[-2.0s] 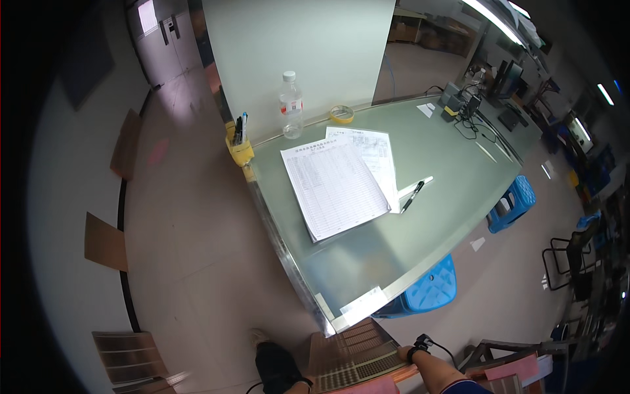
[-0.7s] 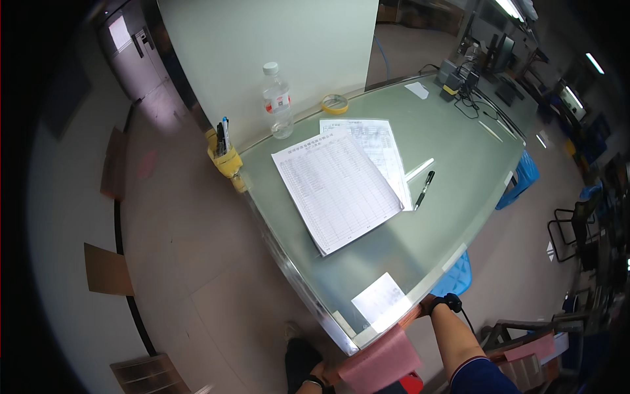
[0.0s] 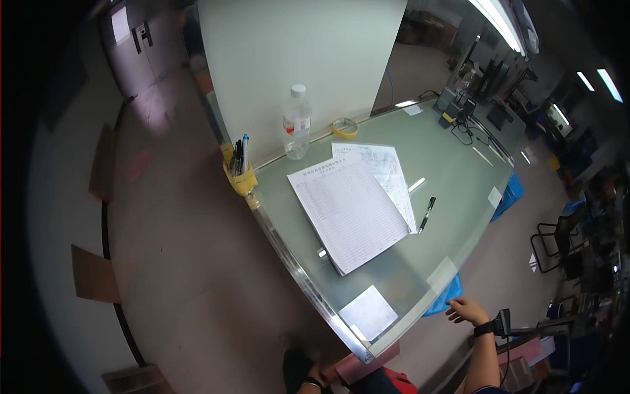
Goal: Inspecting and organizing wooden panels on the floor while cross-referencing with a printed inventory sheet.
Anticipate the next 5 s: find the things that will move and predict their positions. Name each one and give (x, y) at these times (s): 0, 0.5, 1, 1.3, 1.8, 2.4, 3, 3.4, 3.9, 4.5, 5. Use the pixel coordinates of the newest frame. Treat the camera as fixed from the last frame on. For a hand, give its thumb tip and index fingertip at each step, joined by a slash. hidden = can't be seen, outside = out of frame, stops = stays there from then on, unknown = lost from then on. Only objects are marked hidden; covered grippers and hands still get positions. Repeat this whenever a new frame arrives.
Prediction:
printed inventory sheet in plastic sleeve: (386, 175) (382, 168) (435, 132) (524, 156) (536, 264) (211, 353) (90, 303) (74, 209) (87, 167) (123, 118) (152, 95)
left hand: (322, 361)/(331, 363) outside outside/(275, 391) (285, 372)/(287, 368) outside/(392, 382) outside/(210, 392) (107, 355)/(104, 341) (75, 262)/(77, 250) (82, 205)/(83, 199) (113, 143)/(117, 141) (139, 212)/(144, 214)
right hand: (451, 302)/(447, 306) (409, 203)/(417, 194) (463, 162)/(463, 158) (537, 206)/(529, 195) (542, 299)/(525, 281) (333, 371)/(319, 330) (104, 298)/(111, 292) (95, 188)/(99, 187) (107, 136)/(109, 137) (139, 104)/(142, 106) (161, 88)/(167, 89)

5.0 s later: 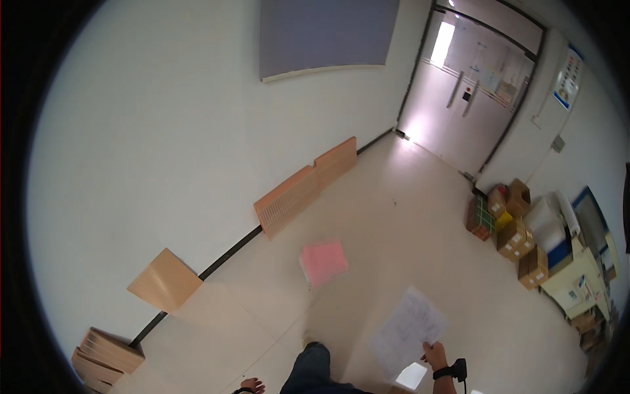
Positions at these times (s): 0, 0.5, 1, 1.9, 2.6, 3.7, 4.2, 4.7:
printed inventory sheet in plastic sleeve: (408, 333) (421, 311) (434, 235) (335, 149) (309, 163) (320, 174) (321, 180) (323, 186)
bundle of patterned copper panels: (288, 202) (288, 202) (288, 202) (288, 202) (290, 197) (293, 196) (297, 190) (301, 195)
left hand: (254, 377)/(257, 377) (328, 254)/(330, 256) (337, 266)/(338, 267) (314, 202)/(313, 203) (290, 187)/(284, 200) (292, 188)/(285, 202) (292, 188)/(284, 200) (300, 195)/(292, 206)
right hand: (425, 342)/(425, 351) (426, 315)/(426, 318) (445, 236)/(444, 240) (351, 144)/(350, 146) (320, 153)/(320, 156) (323, 167)/(323, 166) (325, 171)/(325, 170) (331, 174)/(331, 173)

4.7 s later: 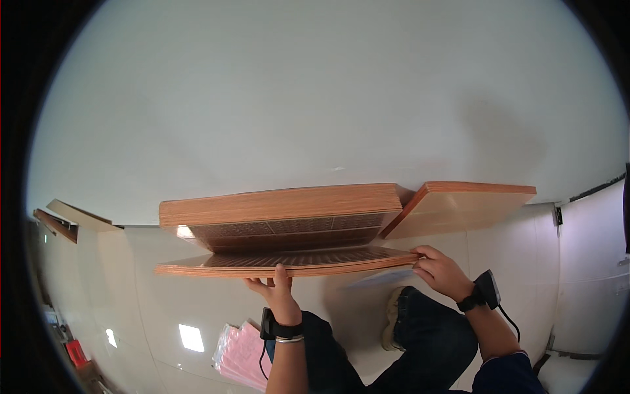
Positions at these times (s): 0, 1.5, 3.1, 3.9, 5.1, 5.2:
printed inventory sheet in plastic sleeve: (369, 283) (479, 313) (416, 289) (338, 140) (336, 217) (338, 208)
bundle of patterned copper panels: (290, 264) (274, 260) (259, 254) (279, 256) (300, 234) (303, 234)
left hand: (279, 268)/(248, 270) (292, 256)/(252, 263) (288, 247)/(249, 256) (289, 249)/(250, 258) (276, 226)/(251, 234) (277, 224)/(252, 235)
right hand: (419, 272)/(421, 270) (423, 247)/(409, 255) (404, 237)/(396, 230) (443, 151)/(439, 126) (407, 218)/(411, 201) (400, 225)/(406, 207)

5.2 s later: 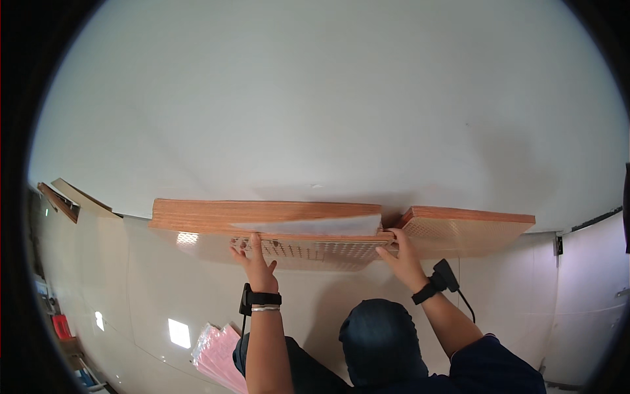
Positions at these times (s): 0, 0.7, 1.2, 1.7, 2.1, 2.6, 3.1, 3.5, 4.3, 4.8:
printed inventory sheet in plastic sleeve: (320, 226) (340, 253) (343, 231) (321, 254) (314, 275) (316, 291) (283, 291) (179, 272) (148, 270) (138, 276)
bundle of patterned copper panels: (281, 248) (251, 282) (265, 258) (260, 278) (252, 289) (252, 288) (229, 289) (155, 290) (136, 284) (133, 286)
left hand: (255, 236)/(234, 244) (268, 271)/(281, 268) (265, 255)/(273, 251) (257, 270)/(270, 270) (322, 294)/(326, 285) (337, 301)/(330, 293) (287, 302)/(295, 297) (191, 295)/(197, 289) (147, 285)/(158, 287) (141, 287)/(141, 293)
right hand: (380, 249)/(389, 231) (389, 285)/(396, 266) (388, 273)/(389, 268) (377, 285)/(373, 268) (380, 292)/(370, 284) (385, 301)/(375, 284) (369, 297)/(357, 285) (234, 331)/(217, 307) (172, 272)/(166, 259) (135, 274)/(144, 264)

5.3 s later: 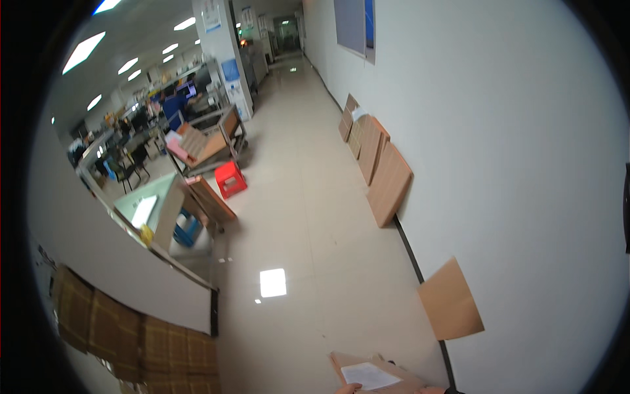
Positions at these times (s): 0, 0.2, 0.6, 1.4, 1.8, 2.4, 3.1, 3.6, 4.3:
printed inventory sheet in plastic sleeve: (370, 375) (344, 341) (293, 264) (250, 170) (222, 161) (197, 181) (188, 195) (192, 199) hidden
bundle of patterned copper panels: (379, 374) (361, 344) (319, 277) (261, 188) (232, 175) (205, 193) (201, 202) (209, 203) hidden
left hand: (360, 385)/(362, 388) (331, 354)/(333, 357) (285, 275)/(288, 278) (247, 178)/(244, 179) (219, 166)/(219, 167) (191, 188)/(192, 190) (173, 203)/(174, 207) (192, 208)/(192, 210) (250, 195)/(254, 202)
right hand: outside (400, 374)/(397, 370) (342, 272)/(342, 272) (271, 172)/(274, 172) (234, 158)/(236, 159) (208, 178)/(210, 179) (193, 190)/(195, 188) (221, 184)/(223, 186) (259, 283)/(263, 286)

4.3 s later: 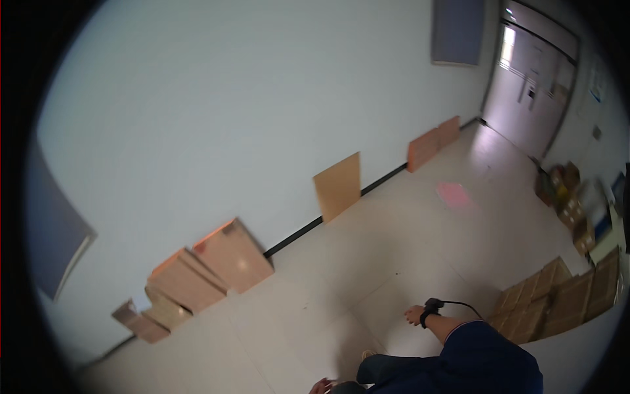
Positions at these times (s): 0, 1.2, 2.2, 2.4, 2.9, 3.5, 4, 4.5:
left hand: (320, 387)/(323, 383) (397, 223)/(399, 227) (436, 164)/(439, 163) (446, 176)/(446, 178) (475, 161)/(476, 163) (478, 154)/(478, 157) (483, 144)/(481, 145) (474, 138)/(472, 140)
right hand: (400, 320)/(397, 319) (469, 273)/(465, 273) (494, 195)/(491, 197) (511, 190)/(509, 193) (498, 157)/(496, 158) (489, 135)/(487, 137) (476, 122)/(475, 124) (457, 120)/(454, 120)

